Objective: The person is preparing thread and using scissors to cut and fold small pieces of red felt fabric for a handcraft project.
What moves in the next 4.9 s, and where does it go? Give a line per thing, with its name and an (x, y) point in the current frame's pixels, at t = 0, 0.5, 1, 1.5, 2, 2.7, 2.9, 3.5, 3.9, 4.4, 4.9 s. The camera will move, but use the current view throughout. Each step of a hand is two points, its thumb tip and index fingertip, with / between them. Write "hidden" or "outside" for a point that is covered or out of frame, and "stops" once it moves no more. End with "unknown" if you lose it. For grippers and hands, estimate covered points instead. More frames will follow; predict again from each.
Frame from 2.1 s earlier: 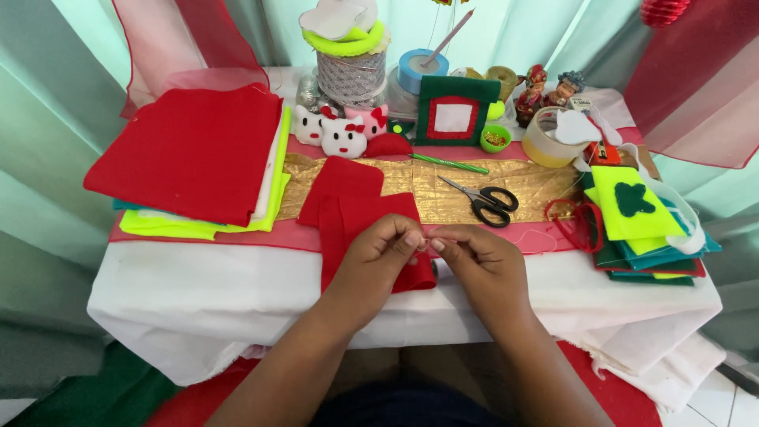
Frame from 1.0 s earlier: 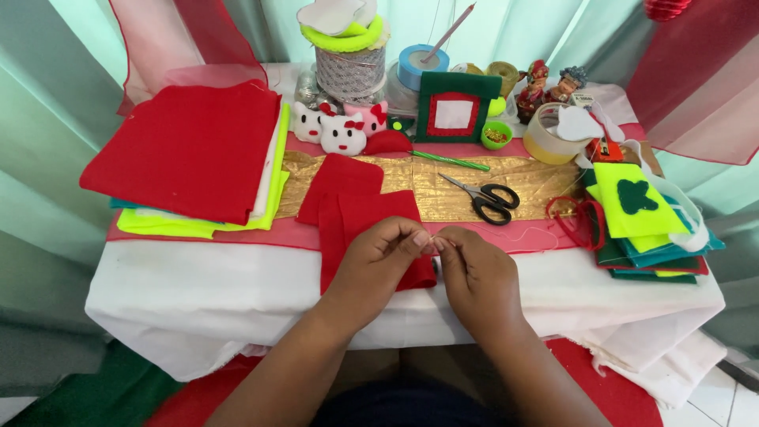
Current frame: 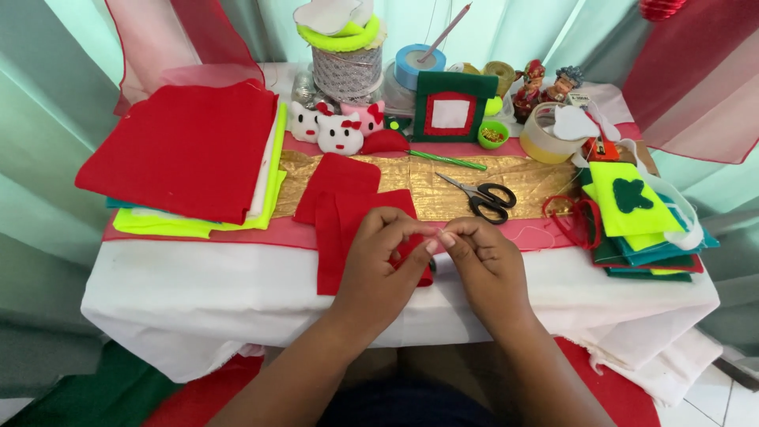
thin white thread: (436, 236) (435, 238) (431, 241) (429, 239) (420, 239) (413, 238) (411, 238) (429, 240) (419, 260) (428, 248) (432, 244)
left hand: (433, 242)/(433, 232) (428, 241)/(430, 239) (423, 236)/(426, 240) (400, 227)/(412, 238) (386, 218)/(400, 227) (371, 214)/(384, 214) (372, 215)/(385, 216) (421, 232)/(430, 245) (427, 243)/(430, 262) (420, 237)/(427, 253) (423, 237)/(429, 253)
right hand: (443, 226)/(437, 228) (442, 229)/(437, 230) (441, 229)/(436, 232) (459, 240)/(454, 220) (453, 252)/(448, 241) (453, 255)/(447, 248) (453, 250)/(446, 243) (437, 242)/(438, 238) (414, 267)/(412, 265) (436, 249)/(431, 248) (438, 236)/(434, 235)

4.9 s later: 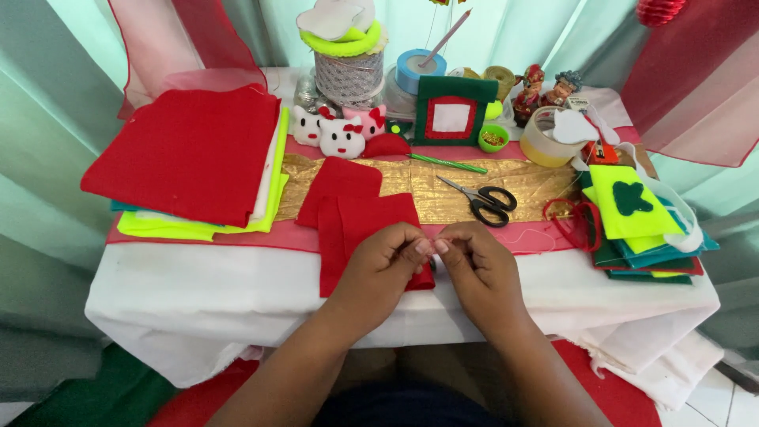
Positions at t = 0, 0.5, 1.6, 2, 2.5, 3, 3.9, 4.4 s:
left hand: (424, 239)/(430, 255) (422, 237)/(428, 254) (431, 248)/(432, 234) (429, 245)/(441, 232) (438, 250)/(439, 240) (438, 250)/(438, 245) (433, 245)/(435, 241) (408, 231)/(416, 236)
right hand: (439, 238)/(435, 237) (441, 239)/(446, 226) (451, 237)/(443, 246) (451, 239)/(445, 249) (442, 241)/(436, 247) (445, 235)/(440, 242) (445, 235)/(438, 240) (461, 247)/(459, 232)

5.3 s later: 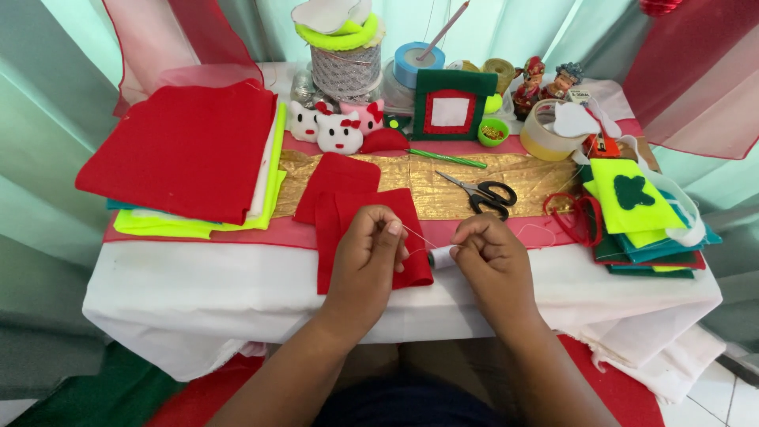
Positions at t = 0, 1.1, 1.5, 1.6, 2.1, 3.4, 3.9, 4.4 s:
thin white thread: (425, 240) (423, 257) (419, 246) (422, 245) (429, 242) (427, 245) (430, 241) (434, 240)
left hand: (392, 223)/(402, 233) (428, 239)/(431, 270) (410, 228)/(421, 245) (411, 229)/(420, 245) (420, 235)/(426, 252) (420, 234)/(425, 251) (420, 232)/(428, 244) (421, 236)/(428, 230)
right hand: (457, 247)/(455, 237) (416, 263)/(416, 266) (415, 269)/(412, 263) (422, 262)/(418, 254) (434, 241)/(430, 234) (436, 242)/(444, 241) (439, 239)/(435, 238) (449, 230)/(443, 232)

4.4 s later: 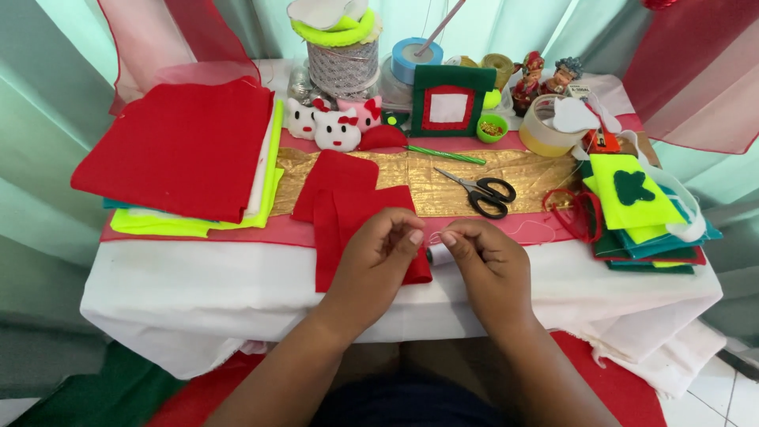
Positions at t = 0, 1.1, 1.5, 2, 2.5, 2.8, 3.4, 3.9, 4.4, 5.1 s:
thin white thread: (433, 237) (435, 241) (428, 238) (424, 239) (426, 231) (427, 241) (418, 251) (429, 241) stops
left hand: (419, 233)/(427, 227) (419, 237)/(420, 239) (404, 229)/(413, 235) (395, 228)/(406, 237) (410, 233)/(415, 241) (423, 233)/(426, 245) (417, 233)/(427, 252) (413, 231)/(423, 250) (415, 234)/(425, 252) (423, 236)/(431, 254)
right hand: (447, 227)/(441, 229) (458, 234)/(458, 220) (456, 246)/(455, 232) (453, 251)/(450, 240) (434, 242)/(436, 226) (429, 243)/(429, 239) (413, 263)/(412, 262) (438, 242)/(434, 239) (431, 240)/(431, 228) (435, 246)/(432, 239)

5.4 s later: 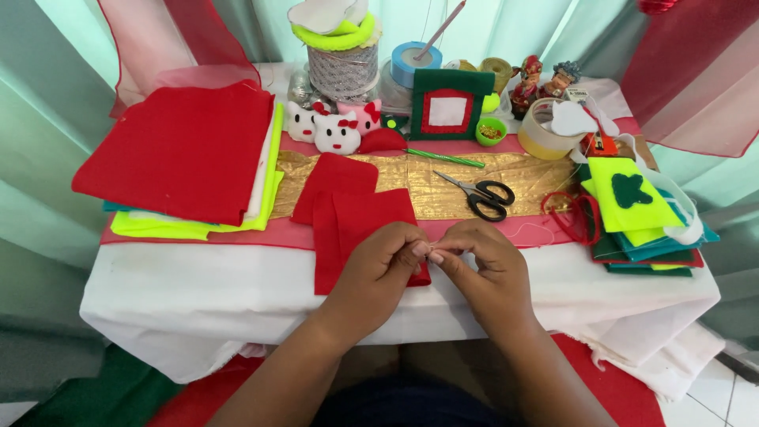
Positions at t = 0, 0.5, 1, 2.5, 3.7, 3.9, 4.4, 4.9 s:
thin white thread: (431, 249) (434, 251) (439, 247) (424, 236) (452, 235) (458, 232) (432, 245) (403, 264)
left hand: (421, 238)/(429, 255) (423, 237)/(430, 250) (431, 252)/(435, 243) (398, 235)/(408, 237) (393, 245)/(404, 252) (395, 247)/(406, 253) (424, 237)/(436, 258) (407, 229)/(417, 241)
right hand: (430, 251)/(432, 246) (437, 252)/(438, 251) (441, 250)/(442, 253) (454, 238)/(444, 266) (514, 218)/(499, 246) (528, 215)/(510, 239) (446, 240)/(438, 248) (403, 300)/(406, 301)

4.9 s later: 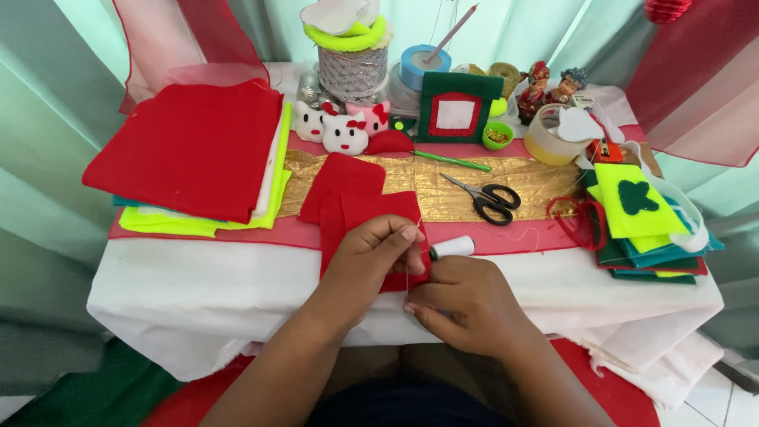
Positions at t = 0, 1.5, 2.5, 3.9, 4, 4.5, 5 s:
thin white thread: (409, 267) (444, 260) (460, 259) (461, 256) (463, 256) (442, 249) (441, 247)
black-handled scissors: (484, 197) (507, 305) (524, 249) (530, 238) (529, 238) (540, 281) (477, 312)
left hand: (413, 232)/(424, 244) (430, 254)/(442, 266) (446, 267)/(450, 280) (447, 260)/(450, 275) (450, 260)/(456, 265) (435, 245)/(441, 256) (433, 243)/(439, 253)
right hand: (409, 303)/(412, 304) (500, 330)/(490, 295) (475, 280)/(509, 236) (478, 259)/(522, 222) (478, 258)/(520, 223) (513, 303)/(508, 266) (455, 332)/(449, 310)

